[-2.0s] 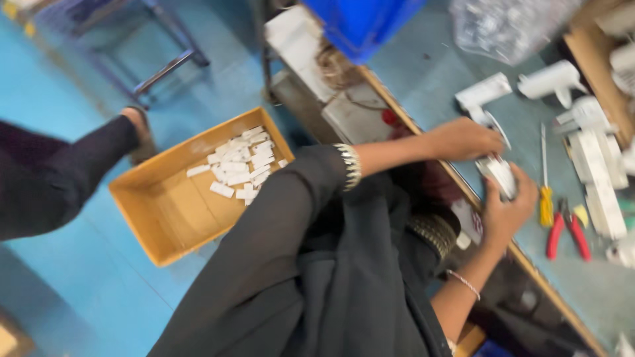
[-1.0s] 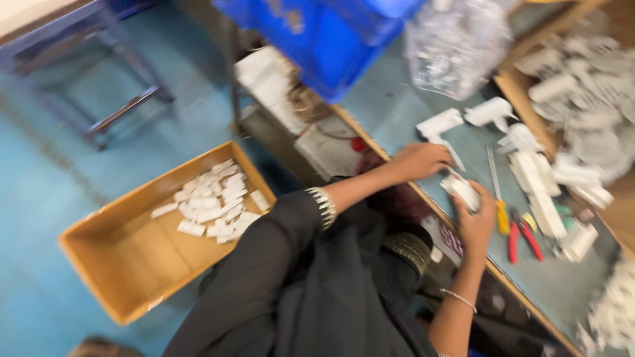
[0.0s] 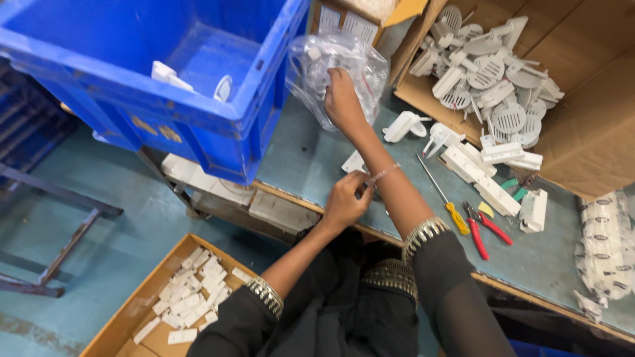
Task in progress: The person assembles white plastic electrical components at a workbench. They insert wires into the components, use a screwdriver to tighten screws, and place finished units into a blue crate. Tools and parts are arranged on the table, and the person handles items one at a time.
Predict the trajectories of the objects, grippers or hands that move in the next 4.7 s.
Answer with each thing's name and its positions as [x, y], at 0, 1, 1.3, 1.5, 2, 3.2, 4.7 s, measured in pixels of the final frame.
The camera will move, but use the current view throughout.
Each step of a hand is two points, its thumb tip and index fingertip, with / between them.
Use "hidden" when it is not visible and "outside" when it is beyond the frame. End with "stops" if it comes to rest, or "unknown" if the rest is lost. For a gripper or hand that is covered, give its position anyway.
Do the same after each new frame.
white track adapter with round vented disc: [354, 164] [359, 158] [358, 160] [360, 160] [364, 159] [375, 165] [377, 167]
white rectangular driver box: [397, 209] [397, 209] [397, 209] [397, 209] [397, 209] [411, 216] [413, 214]
clear plastic bag of parts: [337, 77] [349, 99] [351, 105] [359, 104] [391, 89] [390, 95] [390, 95]
left hand: [372, 186]/[370, 179] [369, 181]/[371, 178] [367, 183]/[369, 179] [366, 182]/[368, 179] [374, 180]/[375, 176] [393, 195]/[398, 187] [394, 202]/[400, 189]
right hand: [330, 86]/[329, 68] [326, 90]/[325, 79] [321, 90]/[321, 77] [333, 90]/[332, 73] [384, 75]/[385, 61] [419, 198]/[423, 186] [418, 205]/[424, 191]

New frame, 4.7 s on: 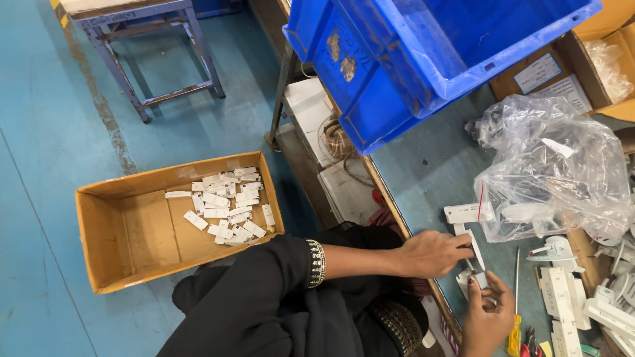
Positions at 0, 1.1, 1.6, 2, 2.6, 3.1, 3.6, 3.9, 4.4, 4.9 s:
white track adapter with round vented disc: [464, 220] [465, 218] [464, 219] [459, 226] [454, 223] stops
white rectangular driver box: [472, 287] [474, 284] [473, 285] [475, 290] [500, 276] [507, 283] [504, 282] [502, 281] [501, 279] [498, 278]
left hand: [453, 260]/[470, 255] [452, 258]/[471, 254] [459, 261]/[477, 254] [459, 262]/[485, 259] [451, 252]/[470, 251] [452, 256]/[462, 254] [462, 261]/[466, 253] [463, 259]/[463, 253] stops
right hand: [472, 281]/[488, 274] [472, 277]/[483, 272] [475, 283]/[485, 275] [478, 285]/[487, 279] [475, 276]/[481, 266] [493, 285]/[493, 274] [496, 284]/[492, 274] [496, 284]/[493, 274] [475, 279]/[480, 269] [472, 276]/[475, 265]

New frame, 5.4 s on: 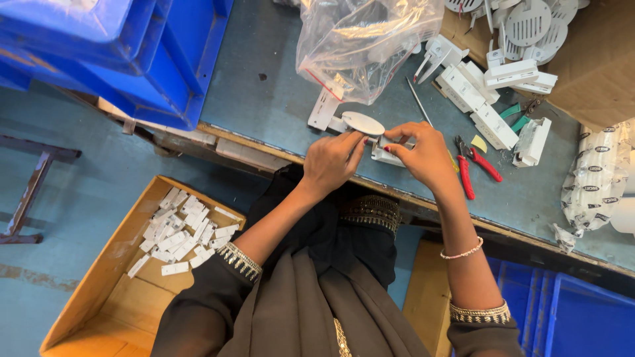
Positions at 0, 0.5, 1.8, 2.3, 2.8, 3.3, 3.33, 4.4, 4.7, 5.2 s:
white track adapter with round vented disc: [335, 119] [341, 120] [338, 123] [347, 120] [346, 117] [329, 105] [326, 106] outside outside outside
white rectangular driver box: [390, 153] [394, 152] [402, 152] [410, 153] [412, 148] [414, 122] [416, 114] outside hidden hidden
left hand: [364, 143]/[363, 136] [360, 140]/[362, 136] [389, 158]/[391, 140] [393, 155]/[395, 138] [396, 155]/[395, 139] [396, 112]/[391, 104] [394, 102]/[391, 95] outside outside outside
right hand: [387, 149]/[389, 134] [390, 145]/[392, 135] [397, 162]/[407, 147] [399, 159]/[412, 148] [400, 157]/[413, 146] [451, 137]/[446, 127] [456, 136]/[448, 129] [430, 134]/[419, 139] [431, 136]/[419, 142] [419, 138]/[412, 144]

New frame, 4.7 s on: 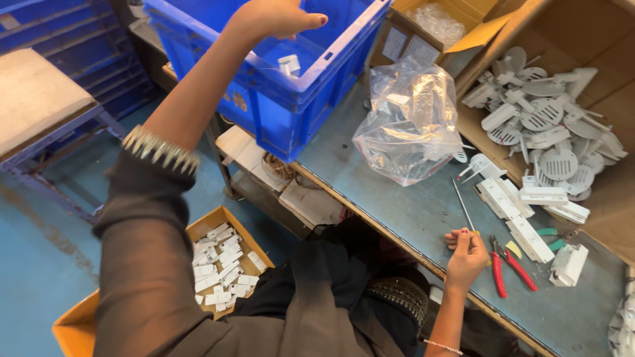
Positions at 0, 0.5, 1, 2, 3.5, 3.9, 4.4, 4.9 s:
white track adapter with round vented disc: [458, 154] [458, 154] [458, 154] [461, 151] [395, 195] [400, 173] [392, 171] [384, 173]
left hand: [323, 25]/[300, 20] outside outside [450, 148]/[456, 130] [391, 199]/[408, 173] [378, 169]/[394, 163] [387, 186]/[388, 164] [411, 197]/[413, 191]
right hand: [465, 230]/[454, 234] [454, 231]/[447, 235] [457, 230]/[449, 233] [464, 231]/[453, 236] [432, 224]/[428, 220] [424, 201]/[424, 205] [420, 201]/[422, 205] [420, 201]/[422, 199]

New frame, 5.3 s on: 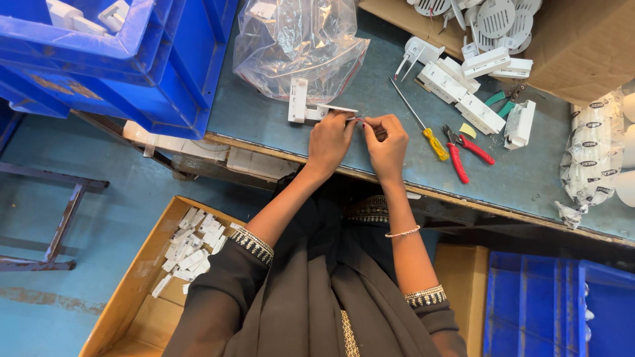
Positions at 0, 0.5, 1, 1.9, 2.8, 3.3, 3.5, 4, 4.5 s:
white rectangular driver box: [442, 83] [442, 83] [438, 85] [383, 143] [377, 153] stops
yellow-handled screwdriver: [421, 122] [421, 122] [421, 122] [421, 122] [421, 122] [442, 122] [519, 111] [436, 132] [413, 130]
left hand: [355, 121]/[351, 116] [357, 126]/[354, 120] [357, 128]/[352, 122] [360, 127]/[357, 121] [359, 131]/[356, 128] [355, 144]/[355, 138] stops
right hand: [365, 124]/[367, 122] [391, 117]/[389, 116] [436, 99]/[449, 80] [380, 156]/[382, 130] [380, 165]/[383, 139] [457, 142]/[465, 135] [559, 107]/[560, 108] [528, 97]/[487, 134] [473, 83]/[450, 123]

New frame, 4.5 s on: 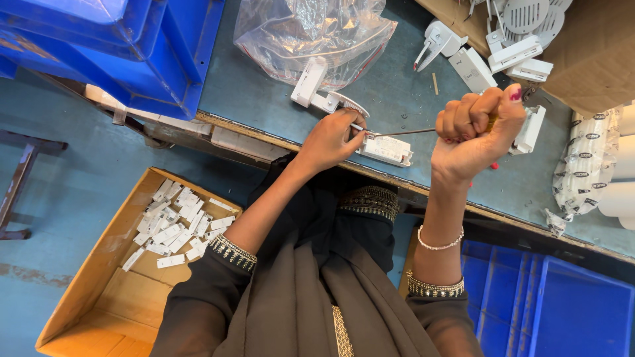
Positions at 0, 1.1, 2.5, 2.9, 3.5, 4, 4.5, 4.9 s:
right hand: [525, 94]/[483, 132] [504, 84]/[478, 122] [503, 98]/[486, 133] [498, 96]/[485, 132] [497, 102]/[481, 136] [495, 100]/[482, 134] [498, 103]/[483, 138] [498, 104]/[482, 138]

